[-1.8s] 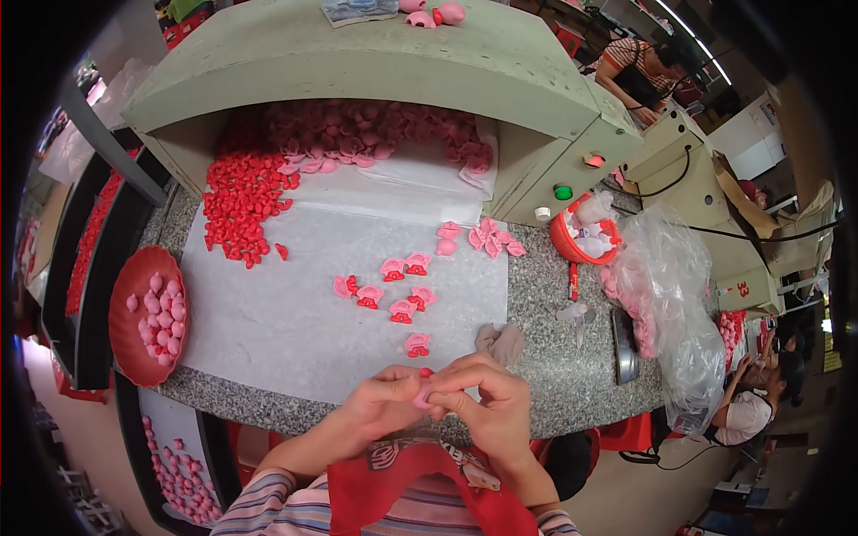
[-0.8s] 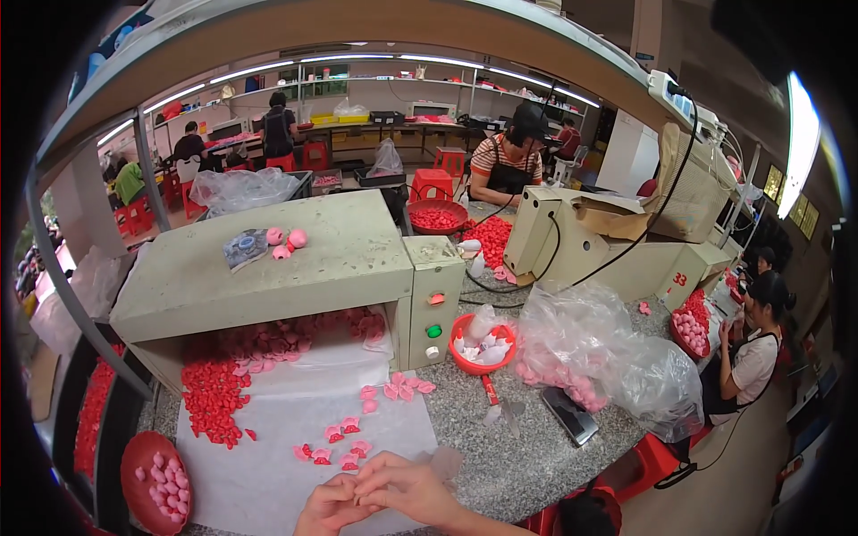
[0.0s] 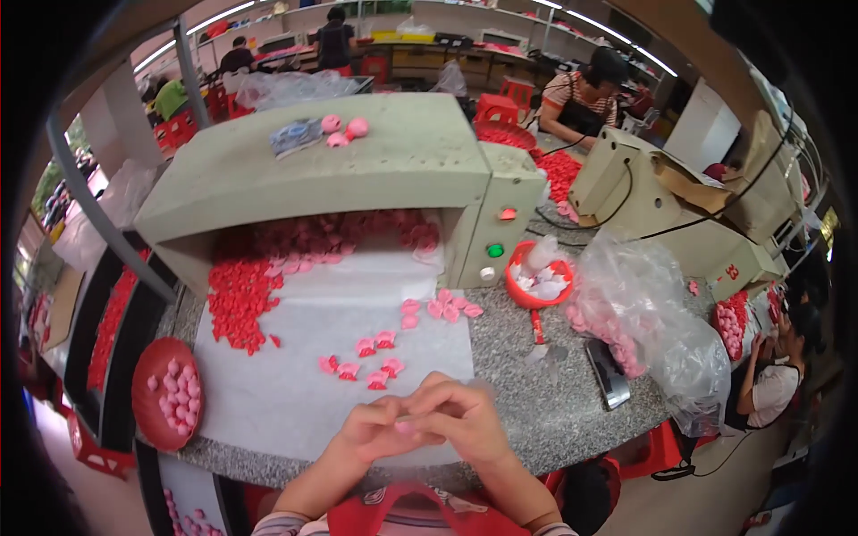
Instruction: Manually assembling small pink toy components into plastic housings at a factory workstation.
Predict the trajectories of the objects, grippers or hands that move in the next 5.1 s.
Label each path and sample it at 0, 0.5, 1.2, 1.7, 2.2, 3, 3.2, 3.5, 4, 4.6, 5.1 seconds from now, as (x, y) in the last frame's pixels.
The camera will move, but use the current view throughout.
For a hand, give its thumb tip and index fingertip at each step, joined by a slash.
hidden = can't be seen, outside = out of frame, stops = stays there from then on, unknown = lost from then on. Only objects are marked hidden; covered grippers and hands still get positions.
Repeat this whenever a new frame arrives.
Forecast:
pink toy figure with red base: (405, 426) (401, 419) (402, 422) (404, 418) (402, 416) (383, 407) (389, 409) hidden hidden hidden hidden
small red and grey sandpaper piece: hidden (435, 401) (446, 392) (439, 414) hidden hidden hidden hidden hidden hidden (450, 384)
left hand: (385, 415)/(417, 417) (379, 403)/(414, 425) (393, 437)/(413, 422) (415, 436)/(410, 405) (409, 429)/(406, 399) (391, 411)/(391, 391) (397, 414)/(396, 396) (385, 408)/(385, 390) (342, 378)/(356, 377) (330, 393)/(358, 365) (371, 393)/(387, 357)
right hand: (416, 417)/(412, 407) (439, 386)/(433, 377) (449, 379)/(447, 375) (444, 404)/(440, 394) (426, 411)/(433, 411) (430, 390)/(436, 387) (400, 413)/(406, 411) (406, 405)/(410, 403) (438, 386)/(442, 388) (446, 380)/(450, 380) (456, 375)/(455, 371)

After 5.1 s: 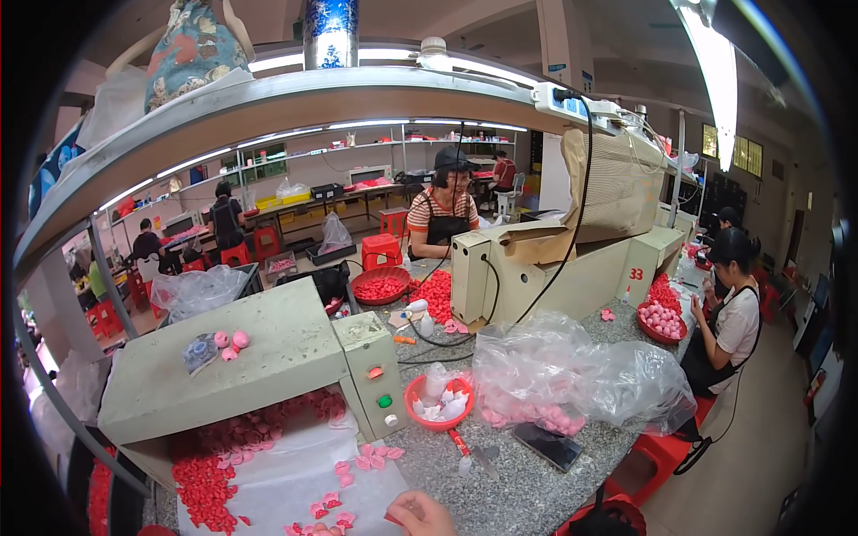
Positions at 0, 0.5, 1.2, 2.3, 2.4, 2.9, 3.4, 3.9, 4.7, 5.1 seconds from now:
pink toy figure with red base: hidden outside outside outside outside outside (369, 535) outside outside outside
small red and grey sandpaper piece: (393, 517) (391, 526) outside hidden hidden hidden (399, 518) (393, 535) (398, 525) outside
left hand: outside/(334, 511) outside/(334, 522) outside/(349, 527) outside/(363, 531) outside/(361, 533) outside/(358, 529) outside/(361, 523) outside/(359, 528) outside outside
right hand: (394, 509)/(393, 506) (389, 519)/(390, 519) (389, 527)/(388, 523) outside/(372, 531) outside/(367, 530) (377, 533)/(372, 526) (397, 515)/(391, 506) (393, 526)/(389, 519) (397, 514)/(401, 508) (389, 532)/(387, 529)

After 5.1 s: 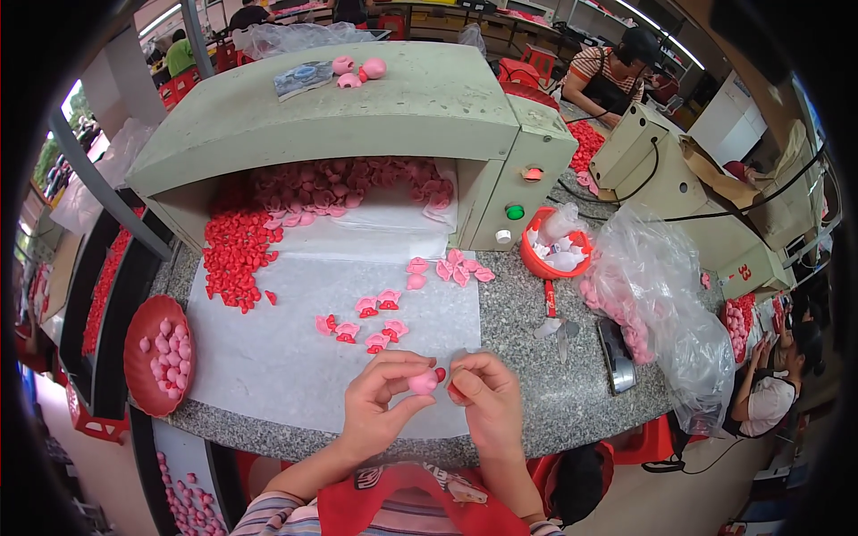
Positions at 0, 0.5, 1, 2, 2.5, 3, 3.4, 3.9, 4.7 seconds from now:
pink toy figure with red base: (425, 382) (424, 380) (402, 382) (397, 378) (394, 377) (397, 372) (394, 380) (416, 378) (420, 380)
small red and grey sandpaper piece: (457, 391) (468, 368) hidden hidden hidden hidden hidden (495, 344) (457, 376)
left hand: (431, 402)/(426, 370) (435, 396)/(427, 367) (414, 396)/(405, 369) (411, 393)/(396, 366) (407, 392)/(393, 365) (409, 387)/(394, 360) (407, 395)/(394, 368) (417, 390)/(417, 362) (429, 396)/(419, 361)
right hand: (459, 373)/(456, 367) (473, 358)/(477, 360) (481, 345)/(487, 341) (480, 337)/(484, 344) (471, 343)/(475, 347) (449, 350)/(458, 353) (431, 368)/(439, 375) (492, 328)/(494, 330) (459, 370)/(462, 360)

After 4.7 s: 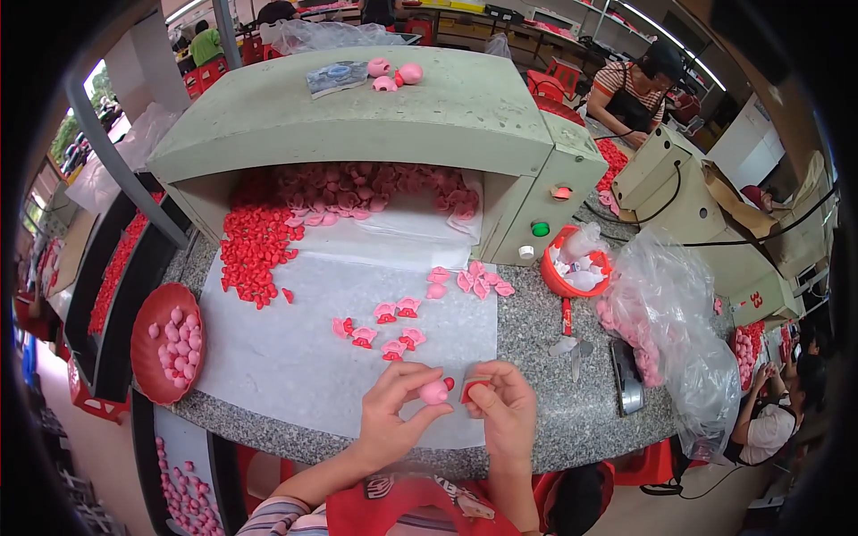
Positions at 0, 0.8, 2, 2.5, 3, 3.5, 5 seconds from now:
small red and grey sandpaper piece: (473, 390) hidden (483, 395) (512, 382) (480, 401) (469, 415) hidden
left hand: (443, 408)/(437, 373) (442, 403)/(432, 376) (424, 373)/(461, 374) (433, 402)/(449, 384) (427, 404)/(437, 380) (431, 407)/(442, 381) (421, 400)/(433, 381)
right hand: (476, 384)/(480, 375) (440, 387)/(446, 376) (496, 384)/(494, 378) (518, 371)/(524, 374) (486, 391)/(496, 390) (473, 408)/(484, 404) (432, 403)/(434, 396)

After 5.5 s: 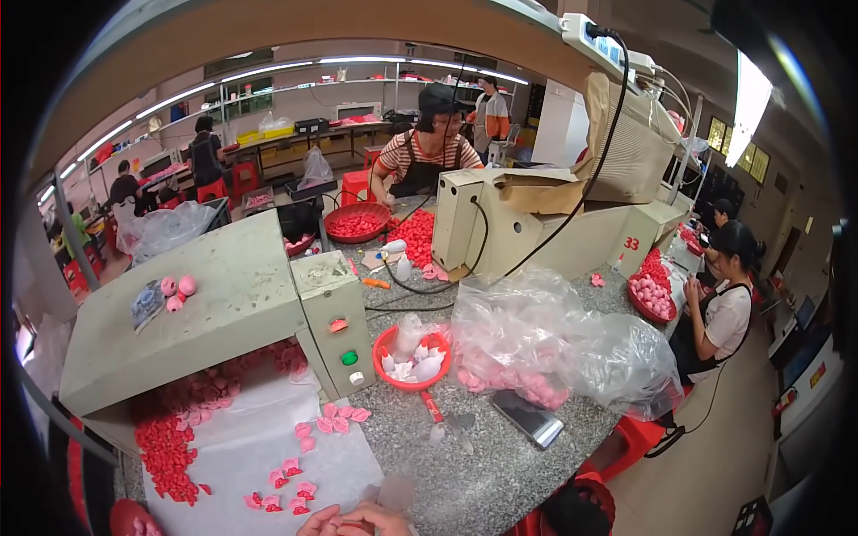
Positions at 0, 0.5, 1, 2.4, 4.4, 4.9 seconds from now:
pink toy figure with red base: (349, 529) outside outside outside outside outside
small red and grey sandpaper piece: hidden hidden (368, 521) (357, 532) outside outside
left hand: (331, 524)/(338, 511) (337, 535)/(344, 520) outside outside unknown
right hand: (345, 528)/(345, 520) (352, 534)/(354, 532) (369, 513)/(369, 518) (353, 526)/(354, 518) (376, 528)/(372, 528) (367, 532)/(365, 527)

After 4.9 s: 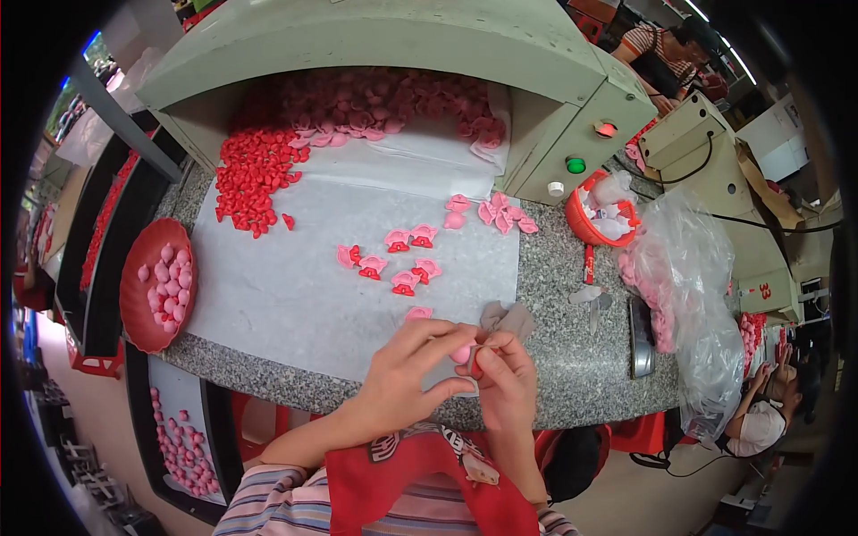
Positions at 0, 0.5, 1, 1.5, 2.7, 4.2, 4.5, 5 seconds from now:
pink toy figure with red base: (461, 352) (453, 351) (447, 363) (447, 353) (463, 346) (486, 361) stops
small red and grey sandpaper piece: (476, 363) (495, 353) (507, 343) (483, 359) (514, 319) stops
left hand: (463, 372)/(461, 328) (454, 373)/(457, 338) (435, 379)/(458, 345) (437, 364)/(457, 328) (464, 365)/(473, 328) (472, 374)/(493, 356) (470, 373)/(487, 348) (471, 373)/(485, 356)
right hand: (485, 351)/(485, 344) (503, 346)/(512, 342) (514, 331)/(519, 331) (489, 353)/(492, 342) (550, 340)/(588, 309) (488, 372)/(483, 312) (484, 369)/(480, 316) (482, 363)/(468, 332)

